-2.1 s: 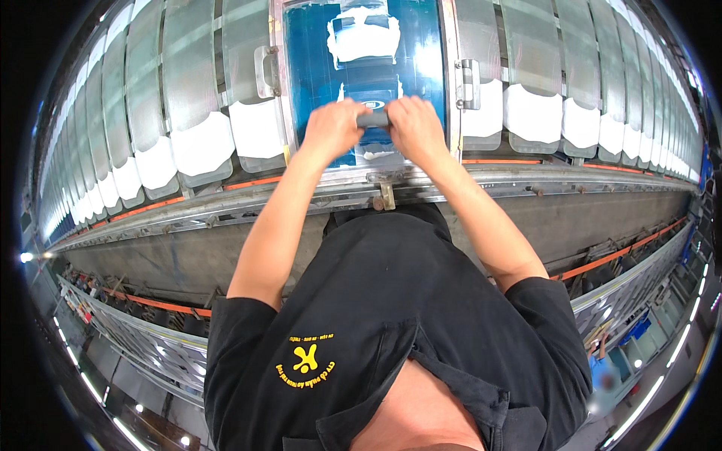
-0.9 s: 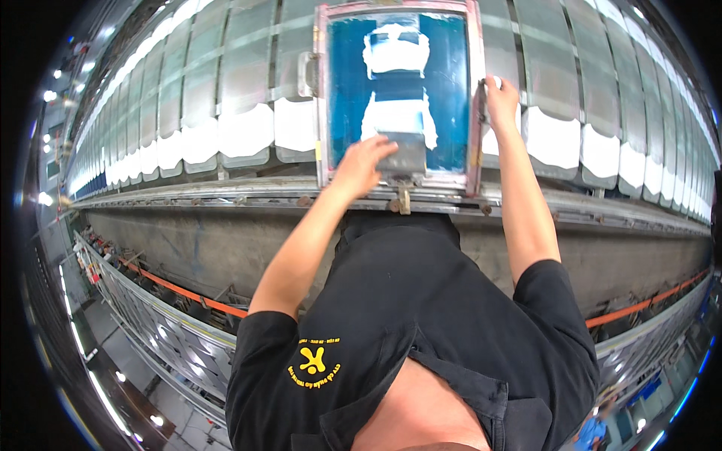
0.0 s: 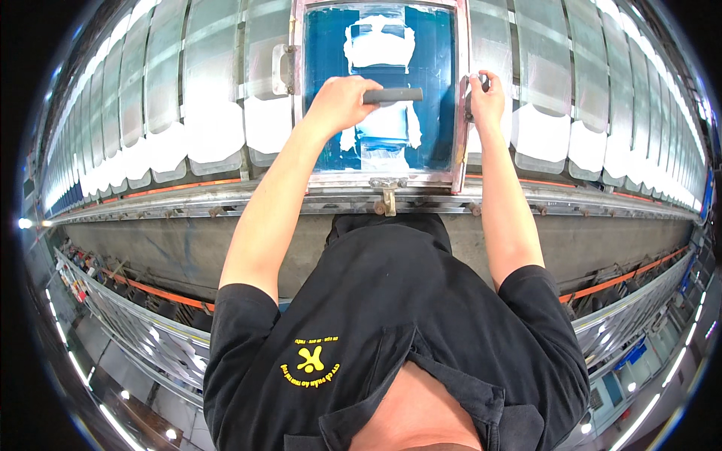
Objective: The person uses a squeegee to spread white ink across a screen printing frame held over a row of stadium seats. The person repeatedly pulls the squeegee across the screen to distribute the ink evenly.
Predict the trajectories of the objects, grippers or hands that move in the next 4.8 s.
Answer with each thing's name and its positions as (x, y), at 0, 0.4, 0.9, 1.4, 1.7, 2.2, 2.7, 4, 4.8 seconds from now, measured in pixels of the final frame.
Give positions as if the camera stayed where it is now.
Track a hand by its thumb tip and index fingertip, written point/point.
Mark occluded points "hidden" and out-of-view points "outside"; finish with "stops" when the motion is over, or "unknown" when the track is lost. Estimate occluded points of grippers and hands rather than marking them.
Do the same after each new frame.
gray-handled squeegee: (387, 97) (381, 85) (381, 85) (387, 106) (381, 129) (305, 156) (281, 104) (282, 131) (247, 169)
screen printing frame with blue mesh: (380, 88) (379, 86) (379, 86) (379, 86) (378, 88) (300, 89) (296, 94) (272, 97) (231, 105)
left hand: (374, 108)/(377, 93) (371, 93)/(376, 86) (375, 98)/(372, 88) (372, 119)/(373, 104) (357, 146)/(372, 120) (288, 174)/(296, 150) (271, 115)/(275, 102) (269, 142)/(274, 131) (232, 186)/(240, 162)
right hand: (470, 75)/(479, 73) (386, 96)/(393, 81) (392, 93)/(396, 80) (462, 75)/(475, 70) (470, 73)/(469, 80) (400, 62)/(406, 57) (377, 70)/(394, 62) (301, 110)/(312, 97) (320, 59)/(332, 52)

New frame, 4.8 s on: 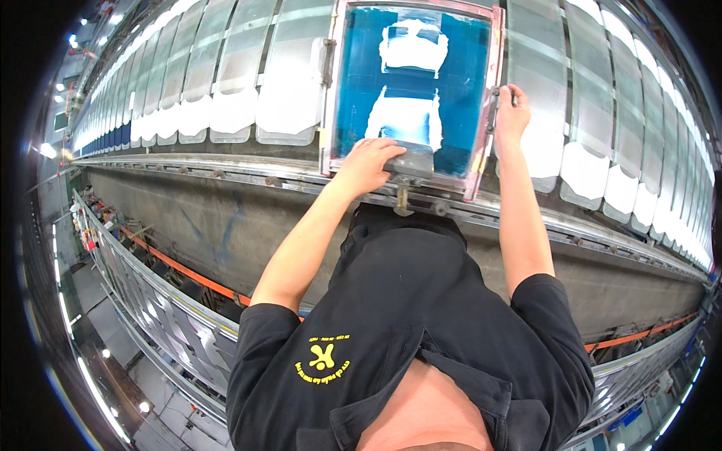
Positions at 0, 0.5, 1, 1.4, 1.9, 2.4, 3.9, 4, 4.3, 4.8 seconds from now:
gray-handled squeegee: (407, 160) (367, 118) (367, 84) (364, 107) (364, 122) (362, 149) (279, 124) (280, 121) (282, 107) (288, 95)
screen printing frame with blue mesh: (412, 90) (379, 94) (363, 87) (363, 87) (363, 87) (368, 90) (296, 89) stops
left hand: (382, 172)/(402, 150) (354, 124)/(362, 112) (359, 93)/(363, 85) (359, 119)/(355, 111) (351, 133)/(354, 122) (338, 165)/(355, 143) (274, 129)/(279, 121) (274, 128)/(279, 120) (277, 113)/(282, 108) (274, 105)/(284, 92)
right hand: (503, 86)/(508, 83) (459, 87)/(470, 85) (366, 92)/(379, 80) (366, 117)/(380, 107) (375, 110)/(390, 102) (463, 81)/(467, 80) (279, 128)/(291, 117) (280, 126)/(292, 115) (283, 114)/(288, 102) (377, 72)/(394, 72)

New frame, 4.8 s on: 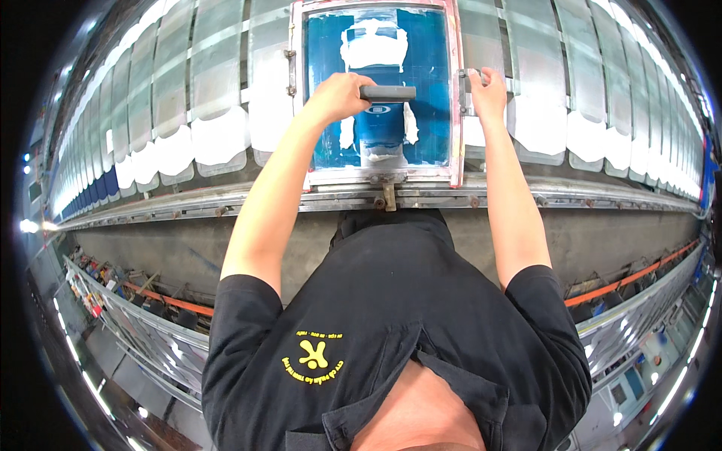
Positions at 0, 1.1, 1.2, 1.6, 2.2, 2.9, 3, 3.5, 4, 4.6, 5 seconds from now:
gray-handled squeegee: (381, 95) (286, 143) (286, 121) (281, 95) (279, 97) (291, 136) (290, 160) (225, 170) (218, 116) (214, 148) (214, 157)
screen printing frame with blue mesh: (377, 88) (291, 96) (291, 97) (279, 98) (279, 98) (289, 100) (286, 100) (221, 114) (232, 113) (206, 119) (206, 119)
left hand: (366, 108)/(373, 92) (280, 152)/(282, 137) (276, 133)/(280, 117) (277, 108)/(281, 97) (279, 111)/(278, 104) (271, 156)/(282, 131) (270, 179)/(280, 152) (215, 183)/(218, 163) (209, 128)/(213, 115) (212, 158)/(213, 148) (212, 162)/(213, 153)
right hand: (470, 71)/(481, 70) (383, 69)/(397, 60) (377, 68)/(393, 60) (286, 101)/(294, 84) (283, 108)/(289, 95) (381, 63)/(393, 61) (378, 57)/(387, 55) (296, 71)/(305, 66) (279, 78)/(299, 66) (214, 155)/(220, 143) (214, 162)/(220, 149)

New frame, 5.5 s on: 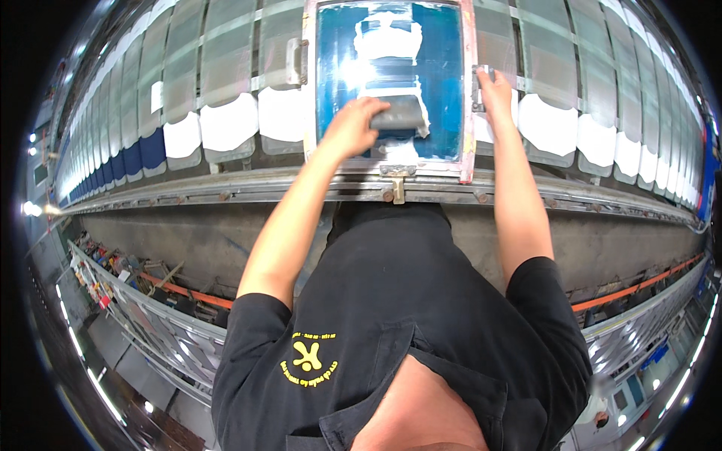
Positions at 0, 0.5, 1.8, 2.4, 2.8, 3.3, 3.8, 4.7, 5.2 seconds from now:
gray-handled squeegee: (395, 113) (316, 145) (291, 83) (298, 95) (288, 153) (227, 153) (224, 101) (221, 143) (228, 133)
screen printing frame with blue mesh: (389, 81) (314, 83) (290, 86) (313, 84) (292, 89) (236, 102) (225, 104) (225, 104) (239, 100)
left hand: (371, 132)/(387, 108) (300, 160)/(309, 137) (289, 99)/(289, 90) (284, 109)/(291, 93) (267, 172)/(278, 147) (218, 166)/(221, 148) (216, 111)/(221, 100) (218, 148)/(221, 139) (217, 152)/(223, 131)
right hand: (481, 68)/(484, 67) (416, 58)/(424, 52) (290, 96)/(304, 84) (392, 58)/(408, 56) (381, 41)/(391, 41) (303, 67)/(317, 61) (234, 84)/(246, 68) (224, 145)/(229, 131) (305, 68)/(323, 60)

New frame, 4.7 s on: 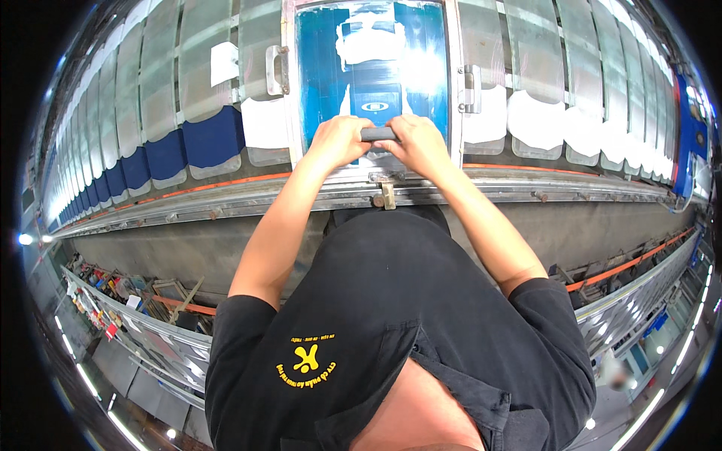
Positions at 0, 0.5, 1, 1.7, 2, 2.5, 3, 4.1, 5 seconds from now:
gray-handled squeegee: (377, 134) (377, 123) (305, 157) (279, 94) (274, 103) (272, 99) (275, 108) (204, 142) (199, 122)
screen printing frame with blue mesh: (373, 86) (373, 84) (297, 95) (282, 94) (269, 97) (269, 97) (269, 97) (222, 112) (199, 119)
left hand: (371, 140)/(371, 128) (354, 144)/(371, 119) (289, 179)/(297, 152) (268, 106)/(273, 91) (271, 115)/(271, 103) (274, 113)/(272, 102) (262, 121)/(268, 104) (197, 152)/(198, 137) (197, 135)/(199, 125)
right hand: (384, 137)/(394, 121) (463, 67)/(471, 63) (397, 59)/(403, 53) (349, 63)/(375, 49) (278, 116)/(284, 100) (276, 114)/(283, 100) (362, 61)/(381, 55) (281, 76)/(295, 69) (200, 130)/(206, 118)

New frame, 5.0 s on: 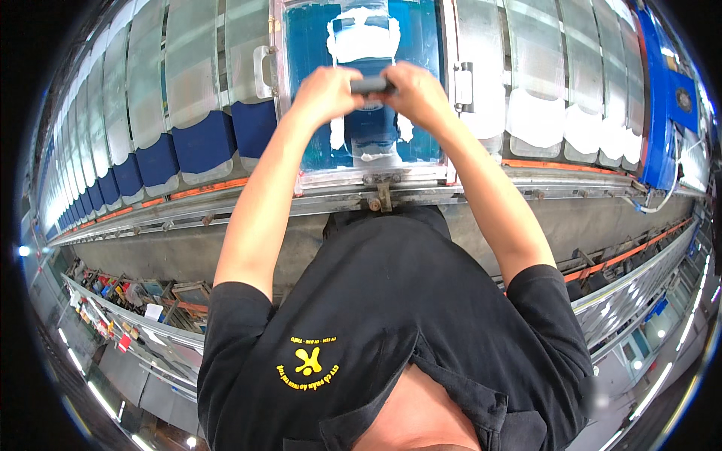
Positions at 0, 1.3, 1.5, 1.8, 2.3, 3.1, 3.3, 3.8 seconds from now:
gray-handled squeegee: (369, 87) (358, 161) (310, 163) (282, 165) (272, 158) (267, 159) (269, 160) (276, 158)
screen printing frame with blue mesh: (364, 82) (348, 82) (299, 88) (268, 98) (285, 90) (281, 90) (284, 88) (280, 83)
left hand: (361, 103)/(358, 91) (330, 183)/(347, 155) (290, 184)/(300, 158) (271, 185)/(274, 159) (256, 174)/(260, 152) stops
right hand: (374, 97)/(388, 85) (457, 49)/(460, 43) (402, 56)/(407, 50) (370, 62)/(385, 52) (360, 76)/(390, 63) (558, 176)/(553, 171) (616, 118)/(615, 114) (612, 94)/(610, 97)

